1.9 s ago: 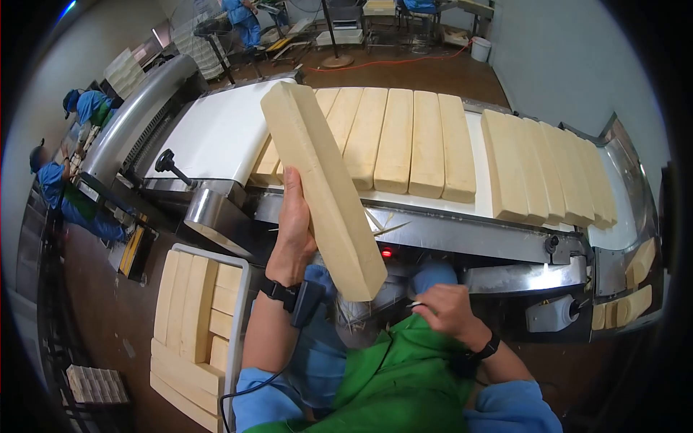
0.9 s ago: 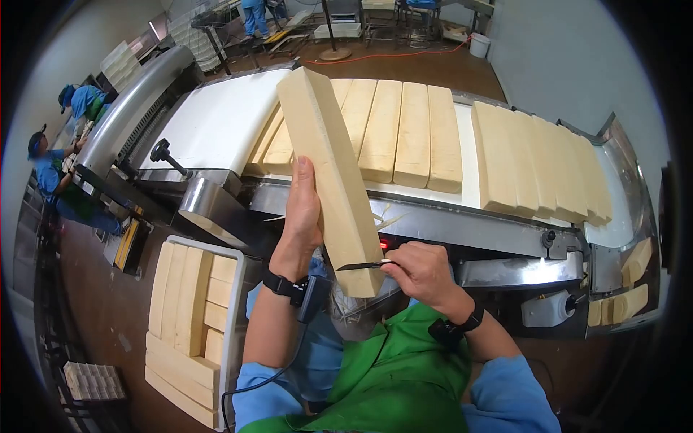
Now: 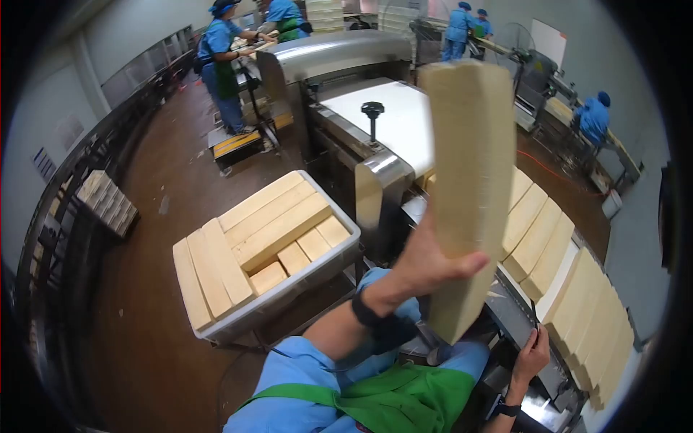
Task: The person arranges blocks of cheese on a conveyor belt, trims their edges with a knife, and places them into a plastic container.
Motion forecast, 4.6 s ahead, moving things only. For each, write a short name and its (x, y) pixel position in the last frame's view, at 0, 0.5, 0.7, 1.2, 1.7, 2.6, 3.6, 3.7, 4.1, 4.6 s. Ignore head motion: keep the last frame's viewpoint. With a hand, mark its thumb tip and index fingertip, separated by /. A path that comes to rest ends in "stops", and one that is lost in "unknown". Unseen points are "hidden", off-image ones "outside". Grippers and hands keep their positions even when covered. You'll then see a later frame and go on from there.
black knife: (535, 318) (531, 327) (535, 328) (535, 330) (535, 330) (527, 331) stops
long pale cheese block: (468, 195) (302, 243) (307, 250) (313, 237) (309, 246) (338, 243) stops
long pale cheese block: (571, 292) (571, 292) (571, 292) (571, 292) (571, 292) (569, 256) (564, 235) stops
long pale cheese block: (585, 306) (585, 306) (585, 306) (585, 306) (585, 306) (588, 276) (571, 264) (571, 264) (578, 258) (577, 252)
left hand: (483, 259)/(459, 178) (302, 237)/(299, 217) (304, 236)/(307, 227) (316, 255)/(300, 230) (311, 257)/(300, 229) (542, 310)/(551, 290) (535, 279)/(544, 272) (538, 269)/(545, 261) (544, 285)/(549, 270) (522, 284)/(541, 266)
right hand: (535, 330)/(539, 325) (527, 328)/(533, 322) (531, 328)/(537, 323) (533, 328)/(537, 324) (533, 332)/(539, 324) (545, 310)/(562, 298) (559, 293)/(566, 286) (551, 291)/(566, 280) (550, 291)/(564, 280) (546, 293)/(559, 278)

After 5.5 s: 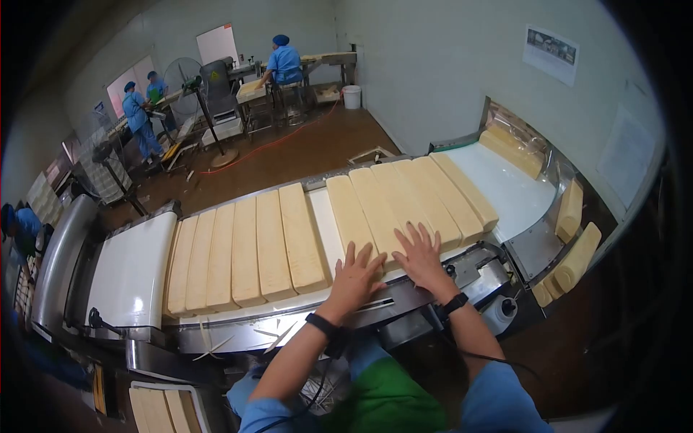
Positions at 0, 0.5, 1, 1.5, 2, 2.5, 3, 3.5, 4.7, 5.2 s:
long pale cheese block: (351, 219) (339, 220) (315, 230) (307, 225) (260, 238) stops
long pale cheese block: (378, 213) (372, 216) (355, 223) (339, 221) (295, 229) stops
long pale cheese block: (403, 208) (403, 208) (403, 208) (383, 203) (392, 201) (380, 206) (345, 213) (326, 221) stops
long pale cheese block: (426, 206) (426, 206) (426, 206) (426, 206) (426, 206) (408, 201) (371, 207) (355, 218) stops
long pale cheese block: (445, 200) (445, 200) (445, 200) (445, 200) (440, 194) (434, 199) (434, 199) (420, 203) (378, 213) (378, 213)
long pale cheese block: (466, 192) (466, 192) (466, 192) (466, 192) (466, 192) (466, 192) (466, 192) (466, 192) (421, 204) (407, 200)
left hand: (382, 287)/(383, 254) (350, 261)/(338, 236) (335, 285)/(336, 255) (347, 279)/(352, 246) (416, 262)/(407, 242) (384, 238)/(365, 225) (378, 275)/(380, 240) (375, 270)/(374, 239) (360, 276)/(361, 244) (328, 286)/(328, 251)
right hand: (398, 253)/(403, 230) (390, 258)/(401, 235) (381, 239)/(384, 228) (374, 241)/(377, 222) (443, 224)/(449, 207) (432, 225)/(427, 218) (395, 243)/(396, 216) (436, 228)/(438, 210) (449, 218)/(443, 211) (413, 225)/(415, 209)

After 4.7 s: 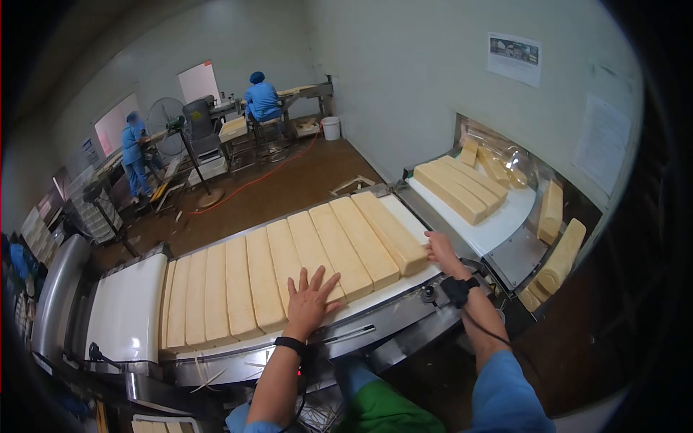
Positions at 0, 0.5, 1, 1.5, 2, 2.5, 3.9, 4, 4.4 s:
long pale cheese block: (390, 232) (379, 229) (346, 241) stops
long pale cheese block: (448, 194) (448, 194) (424, 203) (419, 206) (396, 223) (376, 234) stops
long pale cheese block: (463, 186) (463, 186) (463, 186) (463, 186) (463, 186) (426, 199) (396, 227) stops
long pale cheese block: (476, 178) (476, 178) (476, 178) (476, 178) (476, 178) (476, 178) (432, 208) (435, 209) (442, 238)
left hand: (340, 306)/(337, 275) (309, 317)/(306, 284) (313, 315)/(313, 286) (308, 316)/(307, 287) (310, 316)/(310, 288) (314, 316)/(314, 287) (386, 295)/(383, 261) (399, 289)/(395, 256) (397, 276)/(393, 253)
right hand: (424, 240)/(418, 234) (388, 252)/(389, 236) (422, 227)/(428, 216) (439, 231)/(448, 213) (413, 243)/(412, 228) (445, 225)/(458, 209) (437, 226)/(446, 206) (442, 219)/(448, 209) (463, 267)/(455, 256)

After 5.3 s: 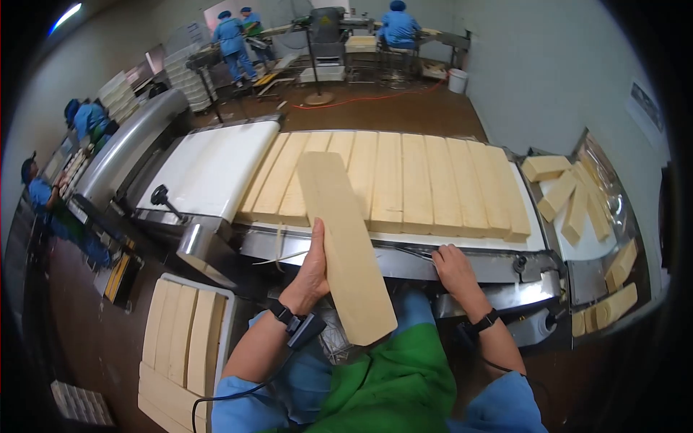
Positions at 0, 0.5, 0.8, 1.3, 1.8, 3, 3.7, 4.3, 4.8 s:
black knife: (424, 254) (418, 215) (374, 167) (371, 160) (364, 188) (352, 275) (363, 323) (409, 252) (383, 154)
long pale cheese block: (346, 249) (334, 245) (345, 247) (344, 239) (343, 236) (322, 218) (306, 220) (326, 230) (354, 241)
left hand: (317, 218)/(352, 222) (321, 224)/(358, 233) (334, 230)/(367, 235) (332, 229)/(363, 233) (331, 228)/(358, 230) (303, 203)/(338, 209) (276, 198)/(311, 198) (309, 211)/(334, 212) (338, 225)/(368, 229)
right hand: (436, 262)/(438, 259) (427, 228)/(425, 218) (391, 180)/(391, 169) (387, 175)/(385, 162) (386, 203)/(383, 191) (371, 284)/(367, 271) (381, 323)/(376, 314) (417, 259)/(414, 249) (394, 165)/(395, 159)

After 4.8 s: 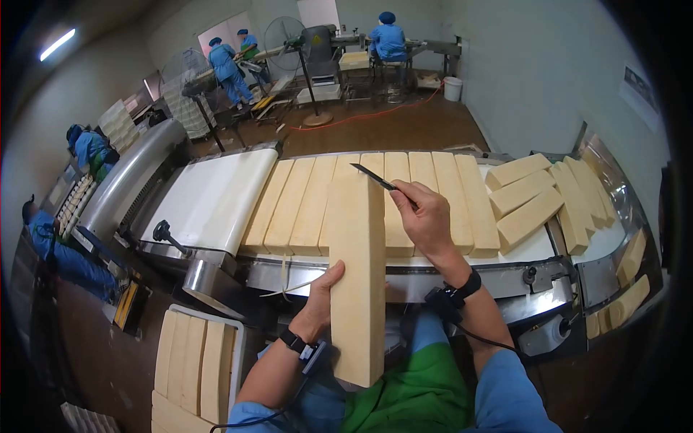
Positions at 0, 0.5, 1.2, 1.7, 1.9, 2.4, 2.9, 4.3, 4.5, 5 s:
black knife: (382, 182) (361, 235) (359, 217) (350, 269) (355, 289) (369, 358) (365, 320) (428, 274) (417, 283) (413, 286)
long pale cheese block: (356, 279) (350, 272) (345, 268) (332, 260) (327, 260) (307, 257) (317, 259) (183, 343) (190, 337) (190, 329)
left hand: (341, 257)/(373, 258) (335, 255)/(358, 252) (324, 253)/(345, 243) (309, 247)/(331, 238) (305, 243)/(329, 236) (276, 235)/(302, 229) (293, 237)/(318, 233) (160, 332)/(151, 335) (173, 326)/(157, 336) (174, 315)/(160, 317)
right hand: (394, 193)/(395, 186) (379, 239)/(378, 230) (373, 228)/(372, 221) (366, 278)/(365, 269) (368, 298)/(367, 288) (384, 354)/(382, 346) (378, 325)/(376, 318) (433, 290)/(431, 282) (419, 291)/(415, 284) (429, 289)/(421, 280)

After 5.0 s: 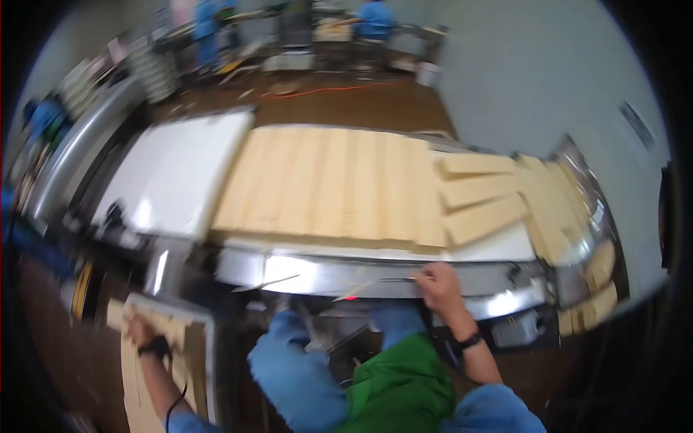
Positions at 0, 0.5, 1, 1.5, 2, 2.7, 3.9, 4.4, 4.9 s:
black knife: (403, 279) (424, 275) stops
long pale cheese block: (479, 191) (479, 191) (481, 189) (481, 228) (134, 422) (136, 383) hidden hidden hidden
long pale cheese block: (485, 219) (485, 219) (487, 219) (501, 240) (164, 383) (149, 352) hidden hidden hidden
long pale cheese block: hidden (538, 220) (538, 220) hidden hidden hidden (521, 219) (520, 213) (477, 206)
left hand: (133, 309)/(119, 313) (422, 273)/(433, 230) (468, 204)/(445, 187) (474, 250)/(449, 215) outside/(164, 423) (204, 384)/(156, 387) (401, 216)/(417, 176) (432, 184)/(419, 157) (425, 168)/(416, 185)
right hand: (423, 284)/(416, 275) (475, 251)/(478, 239) (495, 213)/(483, 215) (511, 248)/(499, 225) (193, 403)/(171, 360) (163, 330)/(160, 310) (540, 256)/(557, 246) (538, 251)/(553, 236) (503, 244)/(515, 216)

